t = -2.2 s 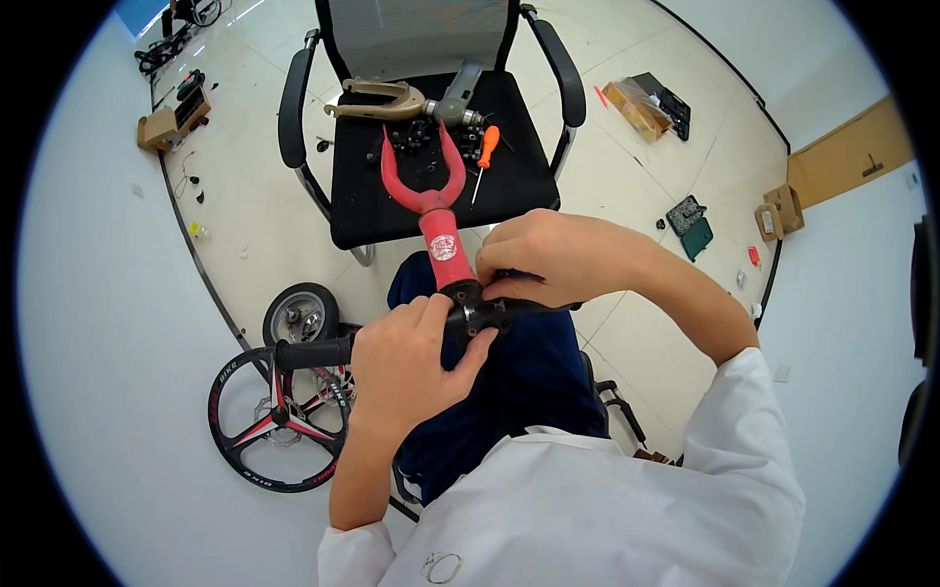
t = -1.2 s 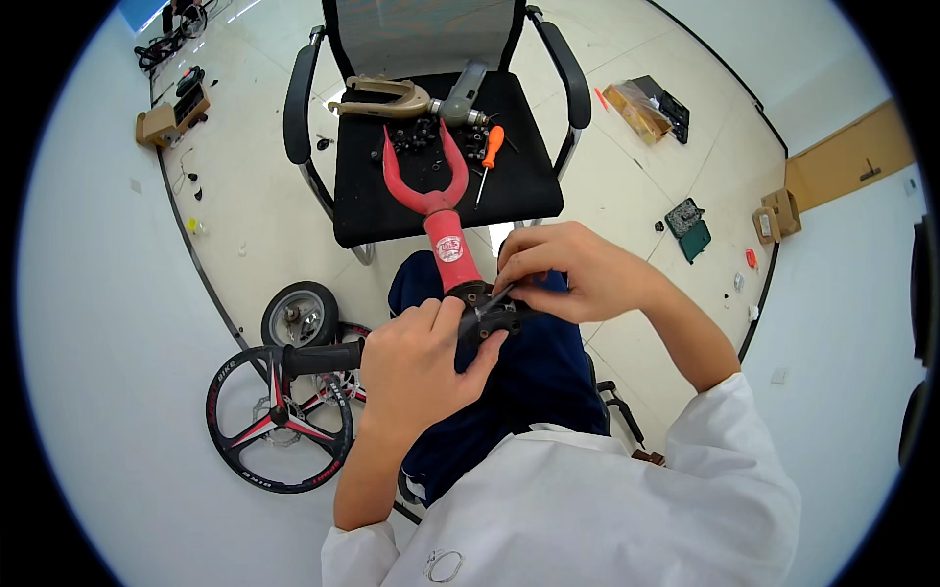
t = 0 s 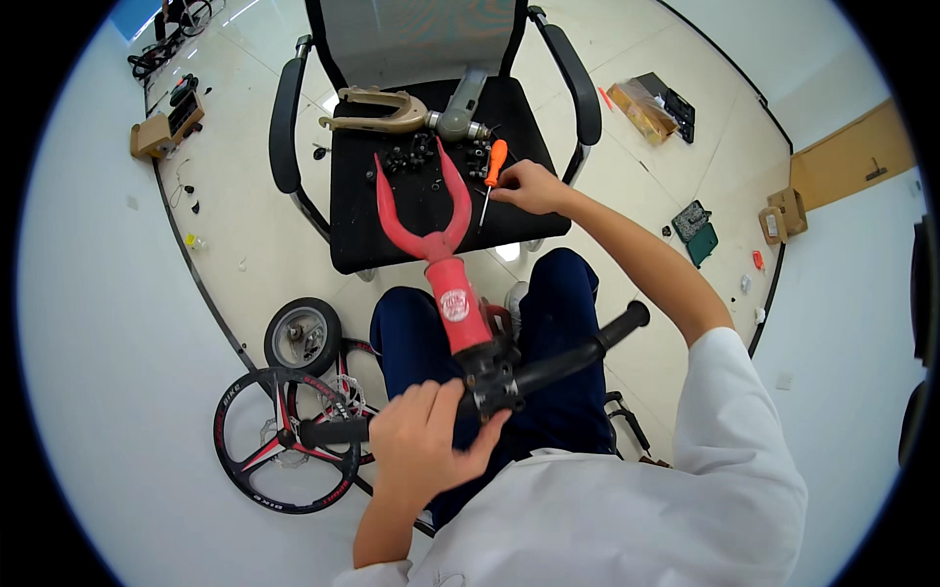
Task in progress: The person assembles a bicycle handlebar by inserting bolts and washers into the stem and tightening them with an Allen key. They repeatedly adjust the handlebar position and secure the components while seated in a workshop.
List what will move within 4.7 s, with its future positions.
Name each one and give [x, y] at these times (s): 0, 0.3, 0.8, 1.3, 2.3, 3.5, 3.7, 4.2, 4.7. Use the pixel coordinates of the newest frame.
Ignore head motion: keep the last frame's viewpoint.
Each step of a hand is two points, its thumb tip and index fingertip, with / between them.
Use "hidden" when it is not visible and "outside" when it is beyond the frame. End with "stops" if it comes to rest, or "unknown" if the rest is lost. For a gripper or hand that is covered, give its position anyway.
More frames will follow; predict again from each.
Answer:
black handlebar with red fork assembly: [473, 348] [467, 363] [463, 347] [469, 332] [480, 348] [484, 353] [485, 344] [485, 332] [467, 320]
black L-shaped Allen key: hidden hidden hidden hidden hidden [491, 300] [479, 284] [401, 289] [380, 290]
left hand: [497, 411]/[461, 391] [496, 433]/[452, 410] [493, 416]/[453, 389] [496, 380]/[463, 365] [505, 408]/[469, 388] [511, 411]/[473, 388] [521, 390]/[475, 379] [519, 376]/[474, 353] [375, 384]/[361, 384]
right hand: [493, 194]/[498, 191] [459, 189]/[455, 189] [472, 161]/[478, 153] [496, 347]/[489, 337] [521, 362]/[489, 358] [473, 259]/[501, 254] [455, 277]/[491, 273] [414, 306]/[429, 297] [394, 311]/[410, 300]

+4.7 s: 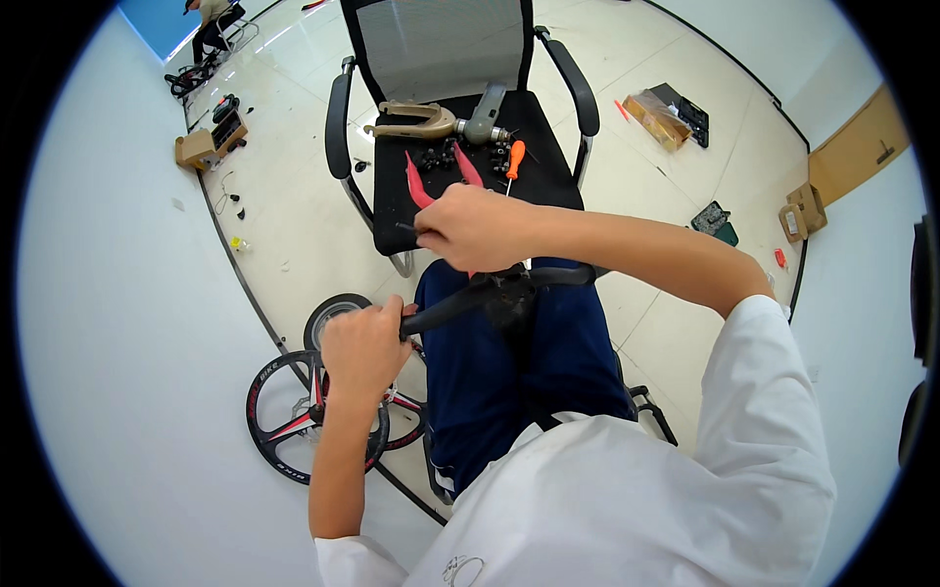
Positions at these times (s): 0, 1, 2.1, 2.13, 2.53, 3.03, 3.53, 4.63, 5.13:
black handlebar with red fork assembly: [488, 270] [499, 270] [507, 281] [507, 283] [520, 286] [498, 287] [491, 279] [505, 311] [505, 321]
black L-shaped Allen key: [416, 232] [484, 254] [516, 237] [516, 240] [518, 242] [467, 239] [458, 336] [518, 309] [513, 312]
left hand: [407, 326]/[394, 323] [426, 316]/[413, 334] [425, 319]/[407, 336] [426, 320]/[409, 338] [437, 322]/[419, 340] [419, 335]/[402, 351] [417, 329]/[402, 335] [427, 364]/[422, 362] [434, 370]/[423, 371]
right hand: [426, 246]/[439, 244] [446, 229]/[430, 226] [526, 231]/[507, 229] [525, 235]/[504, 231] [512, 233]/[506, 204] [464, 240]/[446, 202] [508, 382]/[493, 388] [516, 290]/[506, 259] [532, 454]/[527, 445]

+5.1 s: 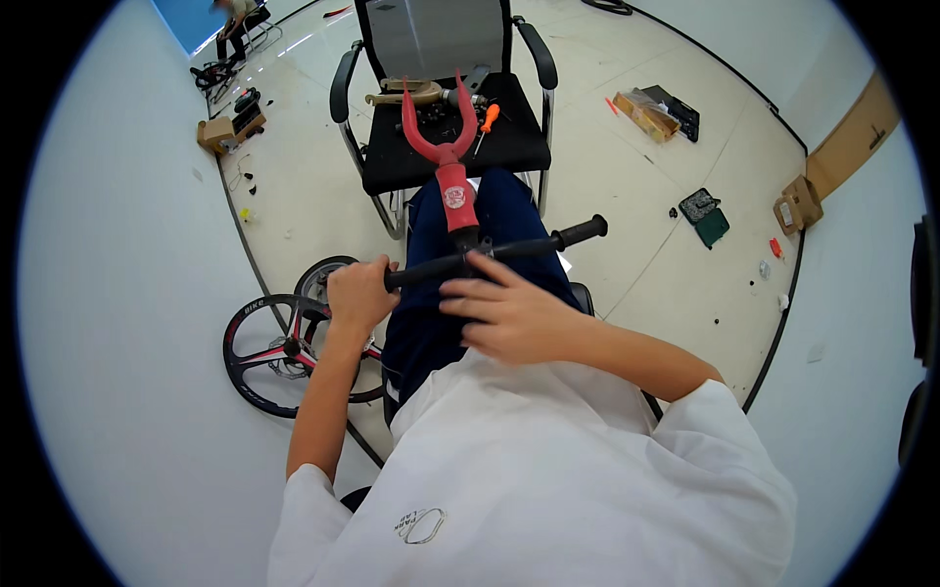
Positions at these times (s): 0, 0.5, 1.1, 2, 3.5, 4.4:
black L-shaped Allen key: [459, 194] [456, 198] hidden hidden hidden [497, 237]
right hand: [475, 344]/[469, 331] [458, 161]/[444, 150] [565, 197]/[542, 182] [468, 332]/[483, 315] [459, 244]/[460, 225] [497, 249]/[518, 244]

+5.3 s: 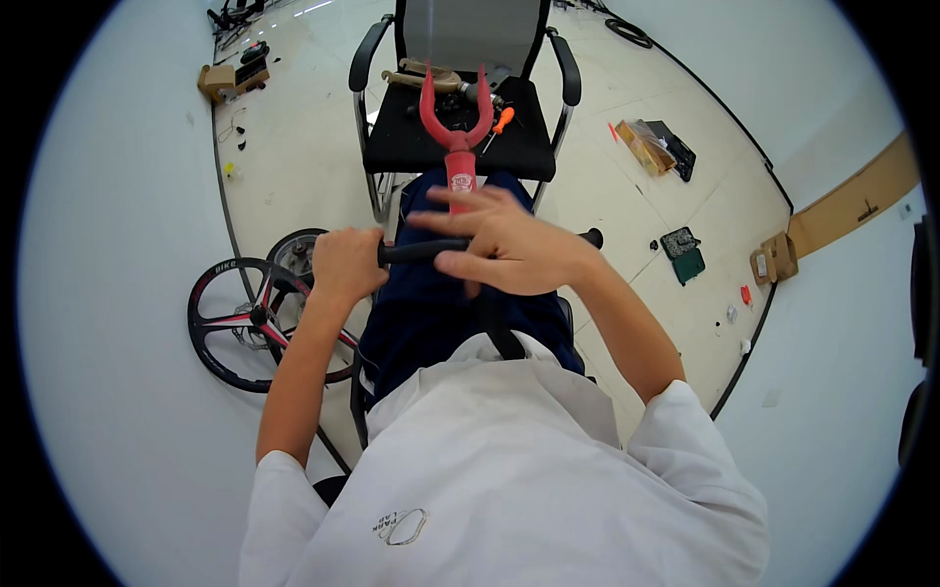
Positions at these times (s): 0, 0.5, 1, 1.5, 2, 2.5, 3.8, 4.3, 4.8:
black L-shaped Allen key: [482, 204] [468, 185] hidden hidden hidden hidden hidden hidden hidden
right hand: [448, 274]/[479, 283] [469, 202]/[476, 194] [496, 231]/[521, 249] [471, 223]/[467, 192] [481, 221]/[474, 212] [454, 234]/[454, 227] [489, 227]/[485, 205] [457, 232]/[472, 214] [482, 207]/[484, 198]

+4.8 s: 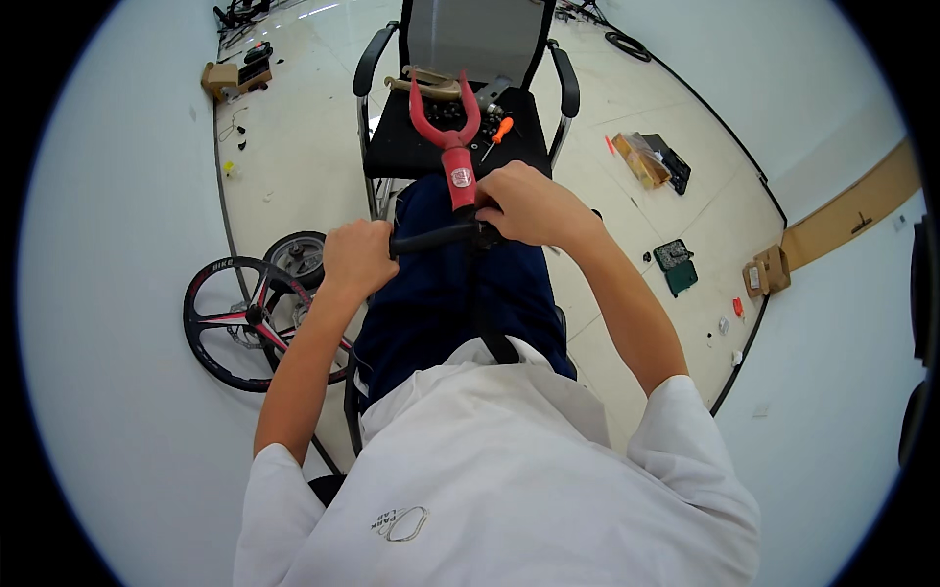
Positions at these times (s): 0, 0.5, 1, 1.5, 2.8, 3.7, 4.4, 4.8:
black handlebar with red fork assembly: [466, 208] [446, 193] [456, 228] [462, 205] [472, 173] stops
black L-shaped Allen key: hidden [529, 124] [554, 138] [573, 149] [503, 156] hidden [496, 116] [495, 118]
left hand: [382, 253]/[383, 244] [362, 241]/[359, 233] [384, 245]/[360, 246] [391, 226]/[369, 230] [397, 215]/[392, 209] stops
right hand: [484, 214]/[486, 205] [533, 119]/[532, 116] [506, 148]/[508, 149] [555, 118]/[547, 124] [501, 164]/[505, 154] [501, 192]/[504, 185] [502, 89]/[496, 98] [499, 102]/[491, 102]

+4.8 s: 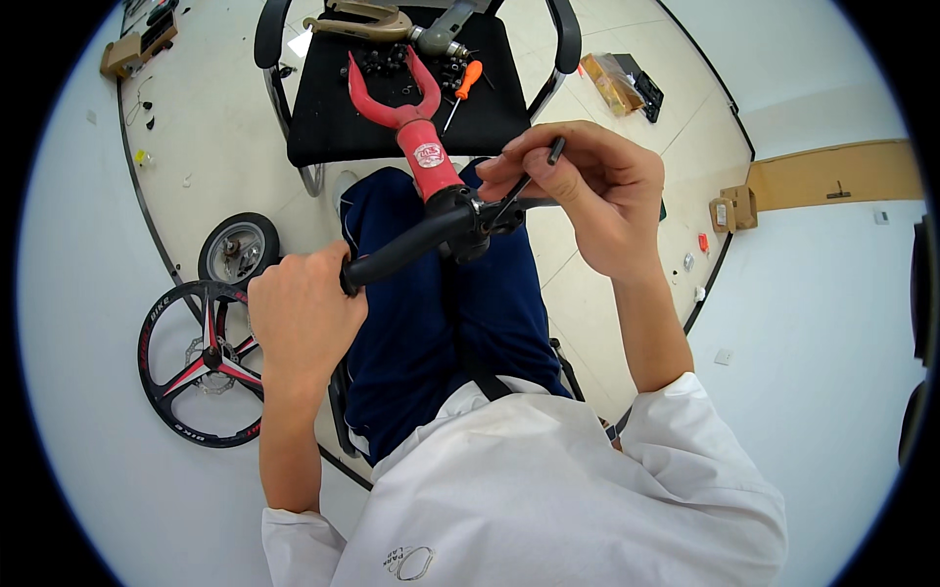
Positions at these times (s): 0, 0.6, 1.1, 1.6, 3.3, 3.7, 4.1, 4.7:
black handlebar with red fork assembly: [444, 192] [446, 191] [445, 190] [445, 191] [461, 177] stops
black L-shaped Allen key: [519, 186] [567, 179] [558, 152] [537, 169] [508, 135] [489, 148] [478, 130] [473, 137]
left hand: [345, 278]/[337, 269] [349, 282]/[341, 273] [350, 280]/[342, 271] [348, 279]/[340, 270] [458, 206]/[459, 182] [457, 206]/[467, 182] [459, 194]/[462, 172] [455, 201]/[463, 175]
right hand: [528, 157]/[507, 142] [578, 143]/[556, 200] [563, 159]/[554, 182] [614, 124]/[558, 119] [473, 170]/[472, 124] [486, 162]/[471, 141] [477, 161]/[477, 141] [478, 162]/[474, 137]

